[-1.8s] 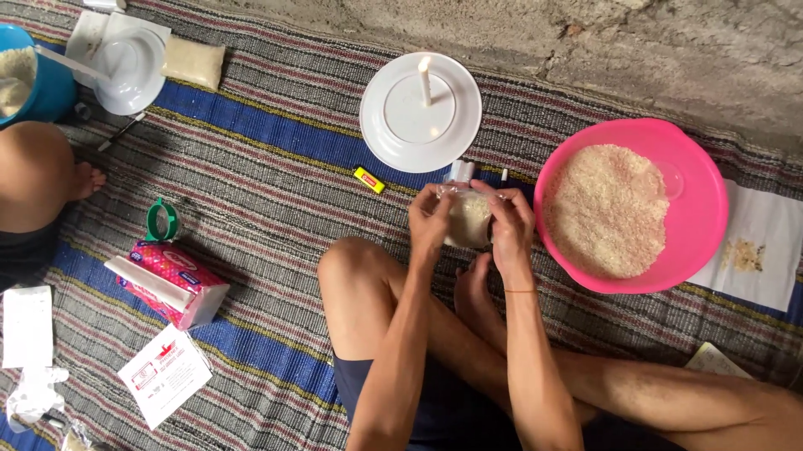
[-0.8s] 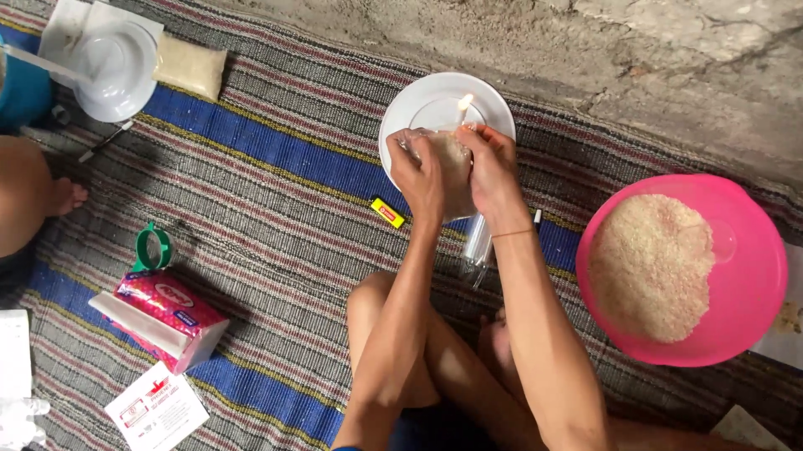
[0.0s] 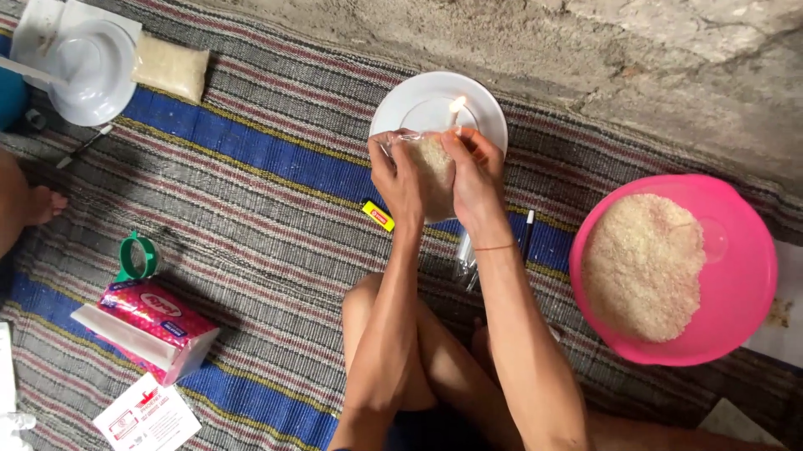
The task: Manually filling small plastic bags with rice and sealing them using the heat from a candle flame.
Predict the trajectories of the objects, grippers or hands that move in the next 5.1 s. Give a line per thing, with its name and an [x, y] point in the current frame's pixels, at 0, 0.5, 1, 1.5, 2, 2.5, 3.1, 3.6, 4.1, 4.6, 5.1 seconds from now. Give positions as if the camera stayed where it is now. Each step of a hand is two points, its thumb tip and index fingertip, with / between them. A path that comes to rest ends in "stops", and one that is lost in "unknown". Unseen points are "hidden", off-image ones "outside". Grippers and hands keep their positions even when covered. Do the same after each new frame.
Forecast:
small clear plastic bag of rice: [433, 174] [430, 179] [433, 203] [425, 202] [449, 195] [450, 195] [443, 194] [444, 192] [447, 190] [453, 188] [457, 186]
left hand: [398, 141]/[404, 144] [427, 149]/[413, 142] [412, 143]/[401, 150] [396, 153]/[405, 147] [410, 144]/[432, 140] [408, 146]/[428, 141] [395, 155]/[420, 148] [405, 141]/[402, 137] [406, 139]/[401, 135] [413, 135]/[416, 133] [421, 131]/[421, 130]
right hand: [443, 133]/[444, 137] [456, 133]/[458, 143] [455, 139]/[454, 140] [441, 147]/[442, 147] [463, 137]/[464, 140] [468, 141]/[471, 149] [461, 138]/[462, 142] [462, 138]/[460, 145] [461, 133]/[459, 141] [469, 136]/[469, 141] [474, 131]/[473, 140]

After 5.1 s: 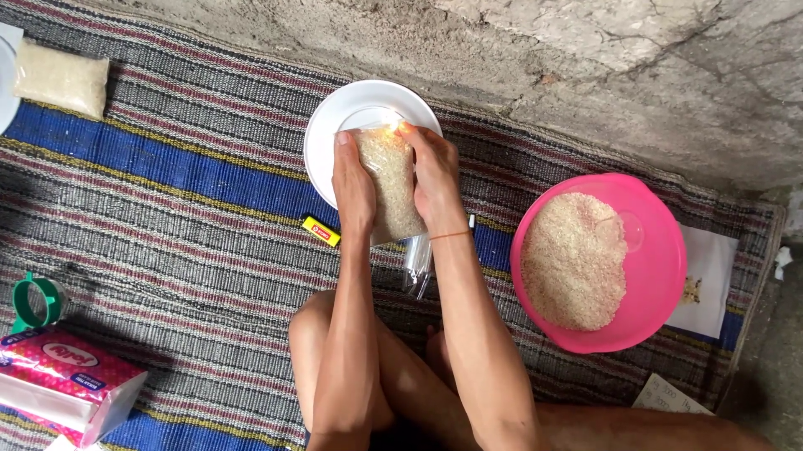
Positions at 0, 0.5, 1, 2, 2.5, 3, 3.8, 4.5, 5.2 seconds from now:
small clear plastic bag of rice: [389, 183] [398, 181] [404, 180] [401, 195] [400, 206] [400, 207] [400, 205] [405, 201] [397, 198]
left hand: [344, 128]/[347, 126] [354, 130]/[357, 125] [361, 135]/[374, 126] [360, 181]/[378, 163] [380, 193]/[379, 167] [384, 189]/[371, 172] [372, 182]/[365, 177] [378, 178]/[377, 174] [365, 155]/[363, 155]
right hand: [401, 126]/[401, 134] [408, 125]/[408, 134] [420, 125]/[418, 133] [425, 161]/[418, 161] [424, 173]/[421, 169] [422, 173]/[417, 171] [424, 175]/[420, 173] [431, 169]/[426, 166] [424, 145]/[423, 144]

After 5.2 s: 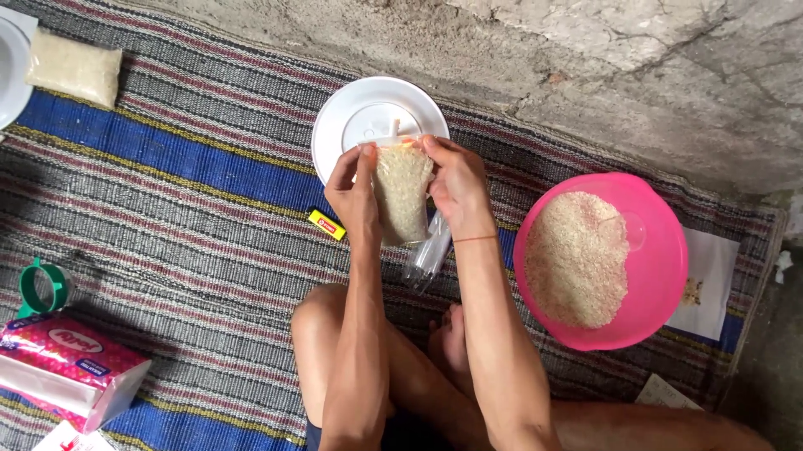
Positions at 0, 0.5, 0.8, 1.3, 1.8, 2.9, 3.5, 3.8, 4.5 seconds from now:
small clear plastic bag of rice: [401, 190] [399, 180] [398, 177] [398, 176] [402, 173] [414, 173] [415, 174] stops
left hand: [371, 147]/[369, 147] [369, 134]/[367, 134] [363, 131]/[362, 131] [362, 129]/[359, 130] [368, 127]/[365, 128] [384, 126]/[380, 128] [383, 130]/[382, 135] [385, 131]/[385, 134] [394, 129]/[391, 136]
right hand: [429, 139]/[428, 138] [428, 127]/[427, 128] [430, 127]/[428, 126] [430, 125]/[428, 125] [434, 124]/[432, 123] [447, 129]/[446, 128] [450, 135]/[448, 131] stops

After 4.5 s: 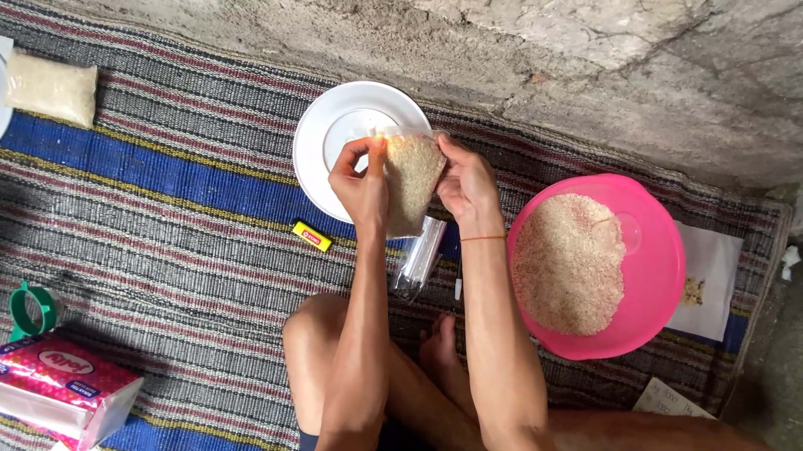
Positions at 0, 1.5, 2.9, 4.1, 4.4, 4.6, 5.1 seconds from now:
small clear plastic bag of rice: [410, 180] [390, 181] [374, 186] [376, 244] [384, 255] [389, 255] [398, 261]
left hand: [380, 137]/[378, 144] [349, 140]/[350, 145] [328, 155]/[330, 158] [328, 235]/[336, 237] [338, 241]/[341, 244] [341, 237]/[347, 244] [382, 267]/[349, 234]
right hand: [446, 142]/[443, 137] [425, 134]/[422, 132] [397, 133]/[395, 135] [391, 219]/[394, 217] [398, 242]/[406, 240] [407, 244]/[413, 238] [418, 244]/[414, 241]

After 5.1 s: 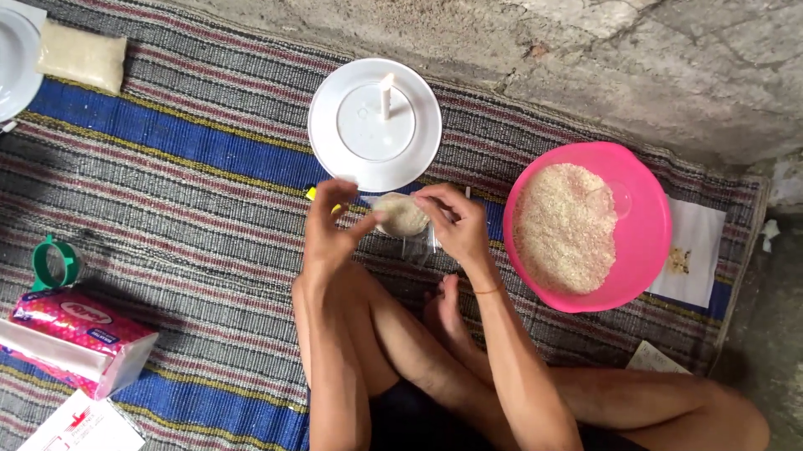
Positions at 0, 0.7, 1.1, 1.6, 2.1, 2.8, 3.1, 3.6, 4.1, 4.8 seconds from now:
left hand: [385, 217]/[355, 186] [384, 192]/[375, 173] [398, 212]/[391, 188] [382, 201]/[387, 186] [391, 198]/[392, 196] [400, 204]/[399, 198] [399, 207]/[400, 203] [399, 206]/[399, 203] [383, 206]/[378, 204] [404, 211]/[404, 206]
right hand: [419, 199]/[415, 195] [426, 187]/[425, 188] [428, 204]/[421, 197] [432, 204]/[421, 196] [399, 209]/[399, 188] [422, 214]/[422, 207] [412, 210]/[411, 170] [409, 216]/[410, 165] [423, 202]/[420, 162] [417, 211]/[410, 172]

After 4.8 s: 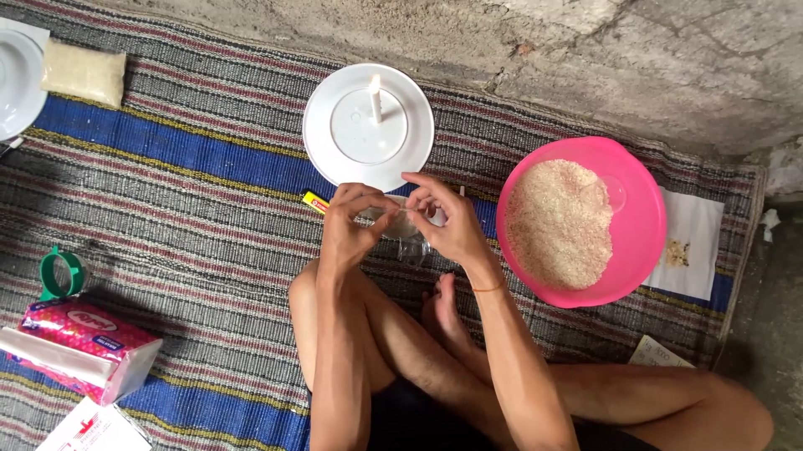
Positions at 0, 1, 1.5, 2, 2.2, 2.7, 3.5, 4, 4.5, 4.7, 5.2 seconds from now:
right hand: [410, 216]/[400, 178] [427, 216]/[429, 174] [407, 220]/[399, 176] [409, 219]/[406, 170] [409, 219]/[407, 169] [411, 221]/[409, 175] [415, 224]/[419, 173] [424, 220]/[427, 170] [414, 224]/[411, 174] stops

